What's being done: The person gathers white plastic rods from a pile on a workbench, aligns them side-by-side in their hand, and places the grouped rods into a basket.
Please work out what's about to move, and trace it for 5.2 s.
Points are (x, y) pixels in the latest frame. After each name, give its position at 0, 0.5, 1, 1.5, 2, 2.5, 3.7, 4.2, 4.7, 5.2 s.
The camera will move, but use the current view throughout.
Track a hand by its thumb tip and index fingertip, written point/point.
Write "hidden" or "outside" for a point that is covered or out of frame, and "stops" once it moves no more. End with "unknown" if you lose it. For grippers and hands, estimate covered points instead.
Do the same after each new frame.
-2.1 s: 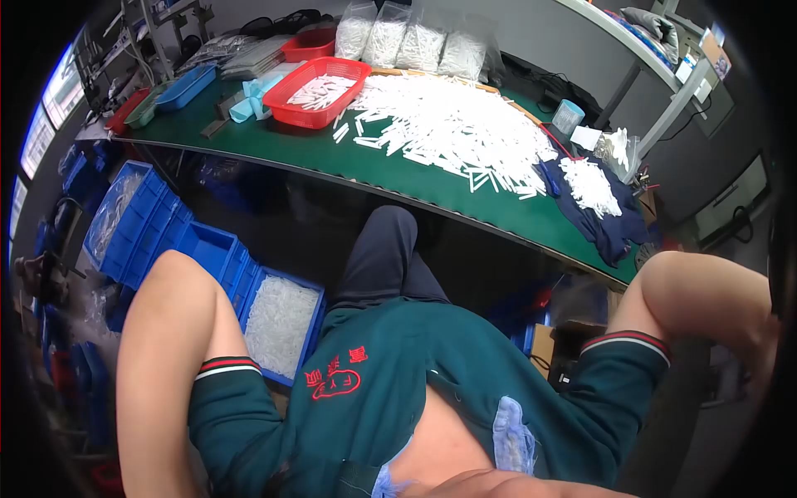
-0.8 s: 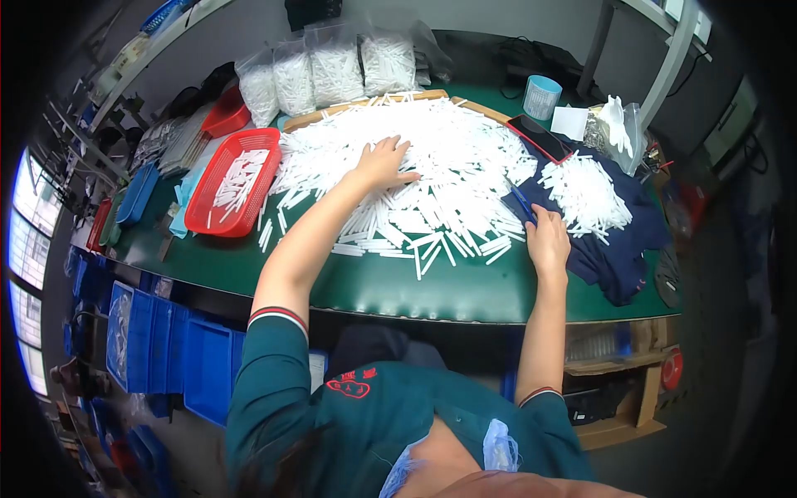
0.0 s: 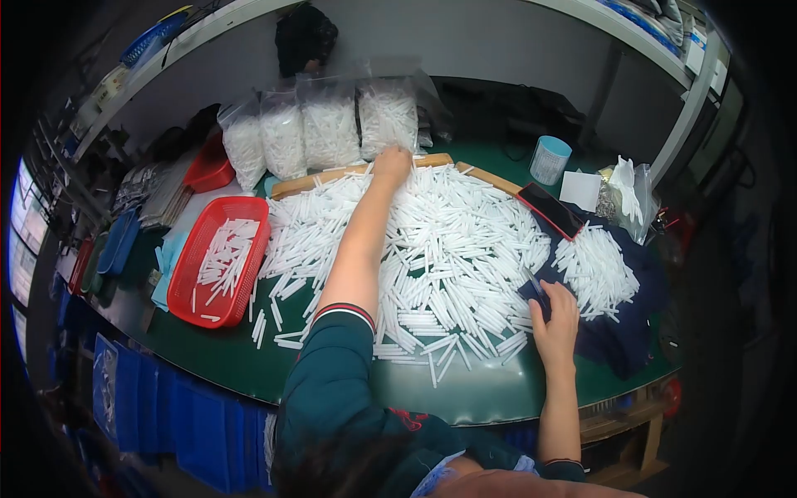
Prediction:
bunch of white plastic rods: hidden hidden hidden hidden hidden (361, 224) (372, 219) (416, 296) (408, 321) (411, 338)
left hand: (411, 163)/(406, 157) (410, 194)/(405, 185) (344, 172)/(342, 167) (360, 175)/(357, 179) (367, 187)/(360, 186) (364, 237)/(366, 221) (369, 230)/(362, 220) (428, 276)/(435, 279) (426, 311)/(433, 304) (427, 322)/(434, 315)
right hand: (534, 303)/(546, 283) (532, 306)/(543, 286) (531, 306)/(541, 287) (533, 305)/(541, 288) (532, 306)/(539, 290) (541, 300)/(549, 283) (431, 294)/(431, 267) (407, 323)/(436, 254) (400, 349)/(396, 288) (398, 355)/(386, 301)

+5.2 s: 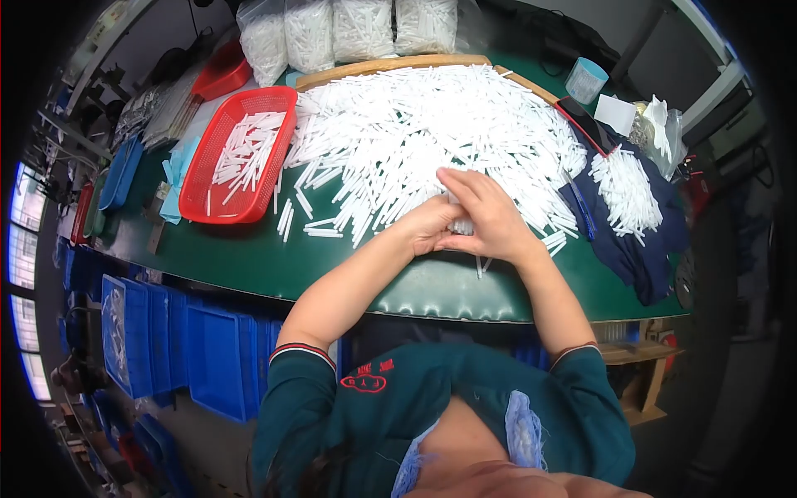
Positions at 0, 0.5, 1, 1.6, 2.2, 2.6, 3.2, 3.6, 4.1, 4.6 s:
left hand: (477, 206)/(481, 203) (445, 197)/(461, 198) (454, 207)/(474, 206) (472, 228)/(484, 221) (443, 185)/(488, 205) (424, 171)/(484, 194) (427, 176)/(486, 196) (434, 181)/(487, 209) (423, 176)/(486, 205) (417, 170)/(486, 194)
right hand: (447, 240)/(442, 176) (464, 226)/(466, 165) (465, 245)/(472, 172) (453, 261)/(462, 176) (464, 233)/(475, 170) (470, 223)/(475, 170) (458, 257)/(467, 174) (460, 240)/(456, 198) (465, 235)/(464, 192) (481, 214)/(484, 165)

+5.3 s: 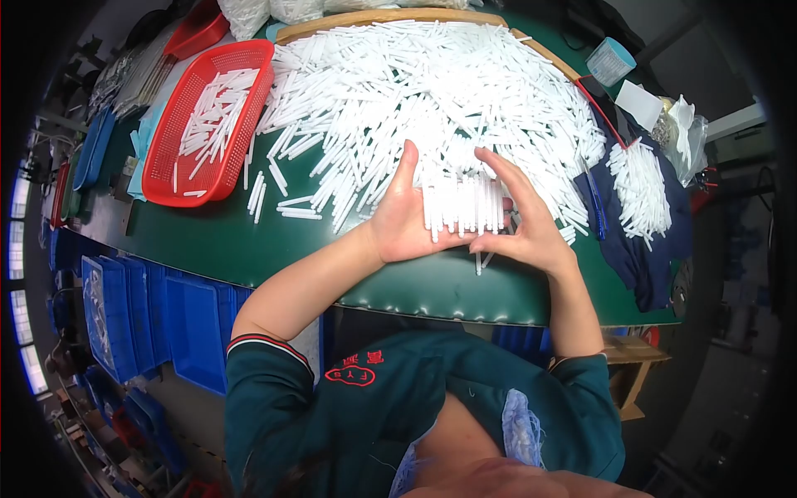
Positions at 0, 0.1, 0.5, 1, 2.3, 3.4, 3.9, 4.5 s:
bunch of white plastic rods: (463, 205) (463, 206) (460, 209) (452, 201) (454, 225) (462, 213) stops
left hand: (403, 135)/(491, 169) (401, 138)/(490, 168) (406, 139)/(490, 167) (404, 141)/(482, 157) (417, 149)/(494, 185) (395, 139)/(489, 171) stops
right hand: (475, 230)/(485, 157) (469, 242)/(478, 163) (462, 247)/(467, 175) (463, 230)/(474, 214) (443, 266)/(448, 187) (474, 256)/(484, 158) (463, 251)/(475, 165) (478, 216)/(487, 152)

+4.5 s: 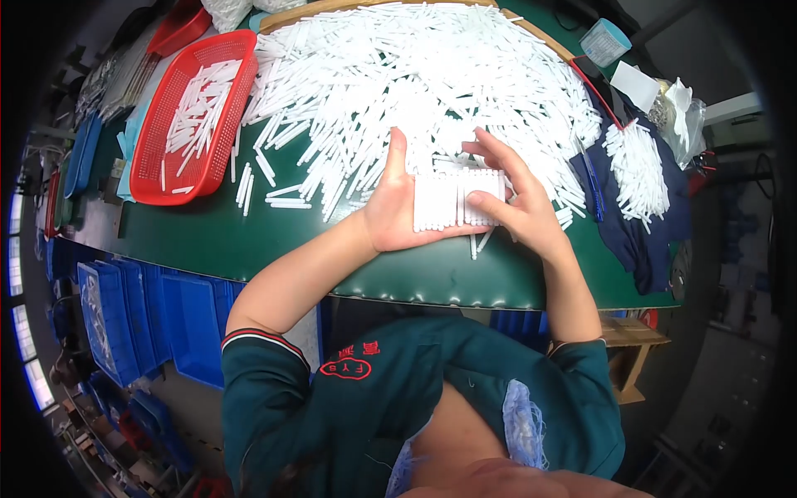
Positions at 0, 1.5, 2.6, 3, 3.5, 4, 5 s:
bunch of white plastic rods: (457, 199) (454, 198) (450, 193) (453, 198) (452, 193) (450, 194) (441, 195)
left hand: (386, 122)/(483, 156) (385, 121)/(482, 148) (383, 118)/(489, 163) (390, 122)/(488, 166) (385, 119)/(481, 152) (384, 119)/(484, 152) (452, 165)/(465, 163)
right hand: (471, 200)/(479, 133) (471, 222)/(467, 160) (606, 137)/(640, 125) (467, 191)/(486, 121) (488, 189)/(502, 125) (483, 217)/(476, 156) (479, 213)/(478, 142)

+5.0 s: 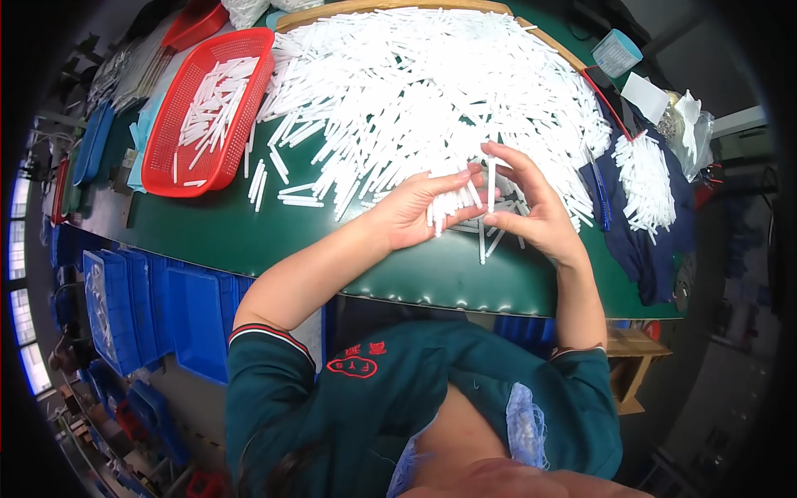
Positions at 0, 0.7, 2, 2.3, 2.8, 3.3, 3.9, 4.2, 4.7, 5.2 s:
bunch of white plastic rods: (452, 199) (437, 182) (471, 205) (469, 202) (470, 201) (470, 199) (470, 202) (470, 201) (476, 218) (474, 212)
left hand: (464, 169)/(477, 169) (441, 148)/(466, 152) (415, 133)/(495, 175) (413, 131)/(494, 173) (412, 131)/(497, 171) (413, 129)/(496, 166) (399, 125)/(500, 166) (404, 126)/(499, 170) (426, 143)/(504, 191) (421, 135)/(508, 188)
right hand: (490, 218)/(491, 149) (638, 163)/(672, 162) (480, 207)/(480, 154) (485, 196)/(481, 152) (467, 246)/(483, 142) (486, 214)/(511, 130) (489, 224)/(495, 141) (489, 230)/(498, 147) (480, 215)/(481, 185) (589, 145)/(576, 135)

